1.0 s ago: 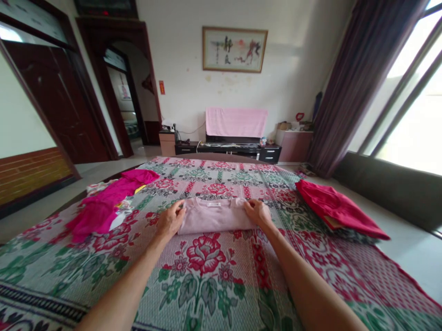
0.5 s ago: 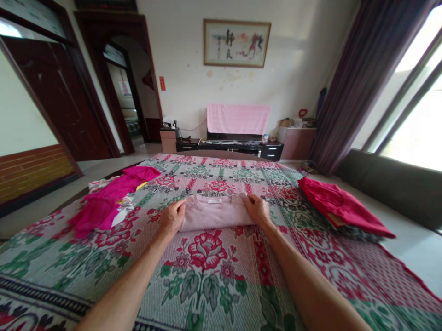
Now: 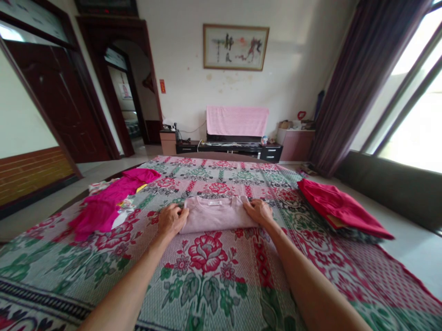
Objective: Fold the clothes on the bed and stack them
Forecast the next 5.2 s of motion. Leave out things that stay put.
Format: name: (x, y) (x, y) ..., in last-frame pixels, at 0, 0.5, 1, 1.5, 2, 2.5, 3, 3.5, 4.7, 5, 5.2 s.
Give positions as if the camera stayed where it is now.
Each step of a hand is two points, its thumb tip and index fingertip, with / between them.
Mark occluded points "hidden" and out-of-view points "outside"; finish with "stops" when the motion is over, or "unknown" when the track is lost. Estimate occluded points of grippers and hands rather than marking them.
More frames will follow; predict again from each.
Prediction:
pale pink folded top: (218, 214) (216, 215) (217, 213) (216, 213) (216, 215) (217, 214) (217, 214) (225, 219) (226, 224) (232, 227) (232, 226)
left hand: (185, 209)/(183, 215) (187, 212)/(186, 216) (189, 208)/(185, 215) (186, 211)/(188, 211) (188, 211)/(188, 209) (186, 210)/(186, 200) (187, 209)/(184, 200) (197, 218)/(197, 209) (211, 218)/(206, 218) (219, 231)/(210, 232) (219, 231)/(209, 235)
right hand: (246, 203)/(247, 211) (246, 207)/(245, 210) (246, 202)/(245, 206) (247, 203)/(245, 201) (249, 205)/(245, 201) (249, 205)/(247, 200) (249, 209)/(244, 205) (252, 201)/(248, 198) (259, 208)/(260, 207) (253, 195)/(253, 191) (252, 197)/(253, 193)

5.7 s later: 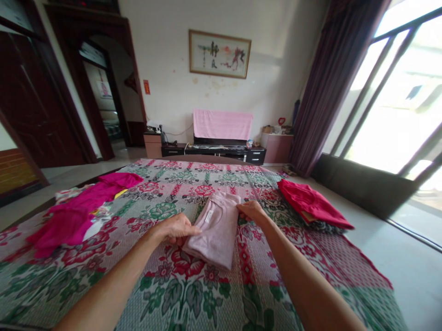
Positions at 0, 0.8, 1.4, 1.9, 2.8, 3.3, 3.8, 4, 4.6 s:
pale pink folded top: (216, 229) (215, 228) (216, 229) (229, 225) (318, 198) (317, 202) (307, 194) stops
left hand: (203, 232)/(187, 240) (206, 218)/(199, 221) (202, 233)/(188, 239) (214, 232)/(211, 235) (317, 211)/(311, 214) (316, 206)/(316, 210) (316, 211)/(314, 220) (291, 218)/(290, 223) (186, 214)/(188, 215)
right hand: (236, 206)/(238, 212) (233, 215)/(238, 221) (236, 204)/(239, 212) (248, 193)/(248, 200) (319, 171)/(314, 171) (310, 178)/(306, 179) (305, 197)/(301, 200) (306, 194)/(298, 192) (218, 217)/(213, 218)

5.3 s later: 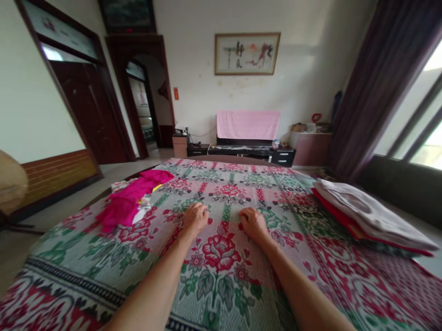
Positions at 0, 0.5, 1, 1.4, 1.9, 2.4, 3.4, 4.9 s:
magenta shirt: (134, 194) (134, 194) (137, 190) (136, 192) (184, 198) (199, 210) (207, 210) (220, 207)
left hand: (206, 211)/(208, 209) (204, 210)/(207, 209) (143, 202)/(131, 200) (149, 196)/(149, 191) (209, 200)/(214, 193) (185, 203)/(192, 199) (187, 208)/(193, 205) (171, 201)/(167, 192)
right hand: (244, 216)/(239, 216) (245, 215)/(240, 215) (244, 215)/(240, 216) (244, 215)/(240, 215) (244, 215)/(239, 216) (241, 210)/(237, 204) (255, 206)/(250, 203) (215, 236)/(210, 220)

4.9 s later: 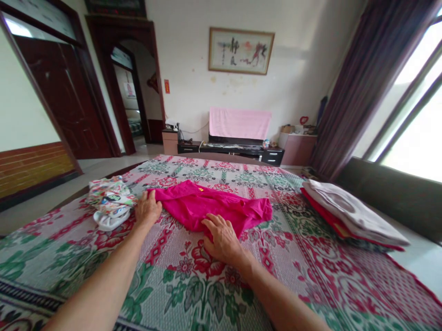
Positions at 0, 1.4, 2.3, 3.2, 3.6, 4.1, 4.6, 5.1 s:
magenta shirt: (211, 207) (219, 209) (221, 209) (221, 209) (222, 209) (223, 208) (223, 208) (226, 207)
left hand: (158, 200)/(155, 191) (186, 214)/(185, 216) (182, 218)/(185, 216) (184, 216)/(185, 221) (176, 207)/(177, 215) (162, 190)/(162, 196) (74, 174)/(97, 175) (196, 224)/(197, 216)
right hand: (206, 238)/(201, 221) (220, 216)/(214, 211) (198, 242)/(189, 233) (198, 242)/(189, 233) (199, 243)/(190, 232) (199, 242)/(190, 233) (199, 243)/(189, 232) (219, 223)/(214, 215)

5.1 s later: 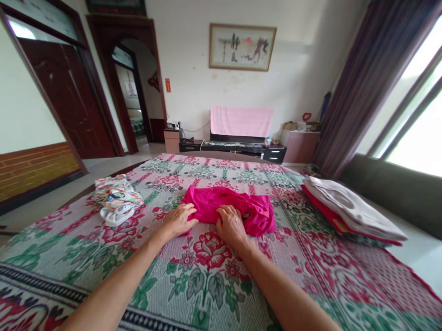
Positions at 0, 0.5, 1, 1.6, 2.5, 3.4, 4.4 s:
magenta shirt: (227, 204) (214, 205) (216, 205) (214, 205) (212, 208) (210, 216) (206, 215)
left hand: (197, 220)/(198, 213) (157, 199)/(158, 199) (195, 204)/(194, 200) (174, 192)/(174, 178) (194, 211)/(192, 215) (180, 203)/(183, 197) (170, 199)/(166, 193)
right hand: (219, 219)/(214, 212) (218, 217)/(215, 218) (215, 220)/(211, 221) (218, 220)/(212, 213) (210, 229)/(203, 228) (273, 199)/(271, 199) (257, 203)/(258, 199)

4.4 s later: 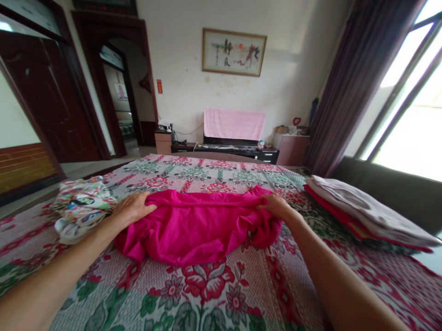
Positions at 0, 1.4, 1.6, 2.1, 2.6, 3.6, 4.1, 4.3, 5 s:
magenta shirt: (199, 222) (204, 195) (204, 195) (209, 193) (213, 199) (213, 200) (216, 198) (217, 197) (218, 204)
left hand: (155, 204)/(151, 198) (168, 185)/(166, 177) (173, 205)/(171, 202) (148, 202)/(160, 200) (148, 209)/(148, 213) (184, 190)/(188, 188) (185, 201)/(186, 200) (182, 210)/(183, 208) (167, 218)/(168, 223)
right hand: (258, 206)/(259, 201) (256, 185)/(254, 184) (253, 193)/(251, 191) (261, 201)/(251, 201) (280, 209)/(279, 215) (228, 212)/(226, 215) (227, 215)/(225, 217) (226, 218)/(223, 218) (232, 230)/(232, 237)

